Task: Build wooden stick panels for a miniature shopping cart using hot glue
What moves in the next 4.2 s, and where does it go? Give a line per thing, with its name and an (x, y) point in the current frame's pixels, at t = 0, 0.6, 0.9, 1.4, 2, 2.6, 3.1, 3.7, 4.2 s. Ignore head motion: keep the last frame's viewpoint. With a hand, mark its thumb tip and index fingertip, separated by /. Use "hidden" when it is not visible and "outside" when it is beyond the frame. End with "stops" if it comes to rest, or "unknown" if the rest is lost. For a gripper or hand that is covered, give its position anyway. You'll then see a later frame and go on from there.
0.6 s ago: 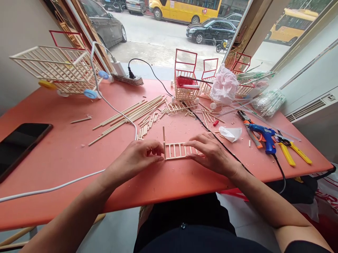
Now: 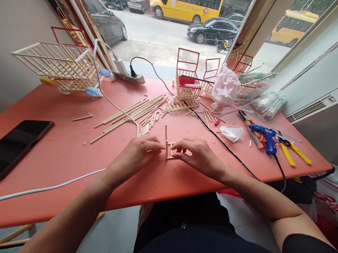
left hand: (161, 148)/(166, 155) (164, 150)/(165, 159) (164, 149)/(166, 158) (164, 150)/(165, 160) (159, 144)/(163, 145) (165, 143)/(163, 146) (165, 144)/(164, 148) (165, 144)/(164, 148) (167, 145)/(164, 148)
right hand: (171, 155)/(172, 152) (165, 157)/(168, 155) (164, 155)/(168, 155) (164, 155)/(168, 156) (167, 155)/(170, 157) (178, 160)/(174, 143) (179, 171)/(176, 147) stops

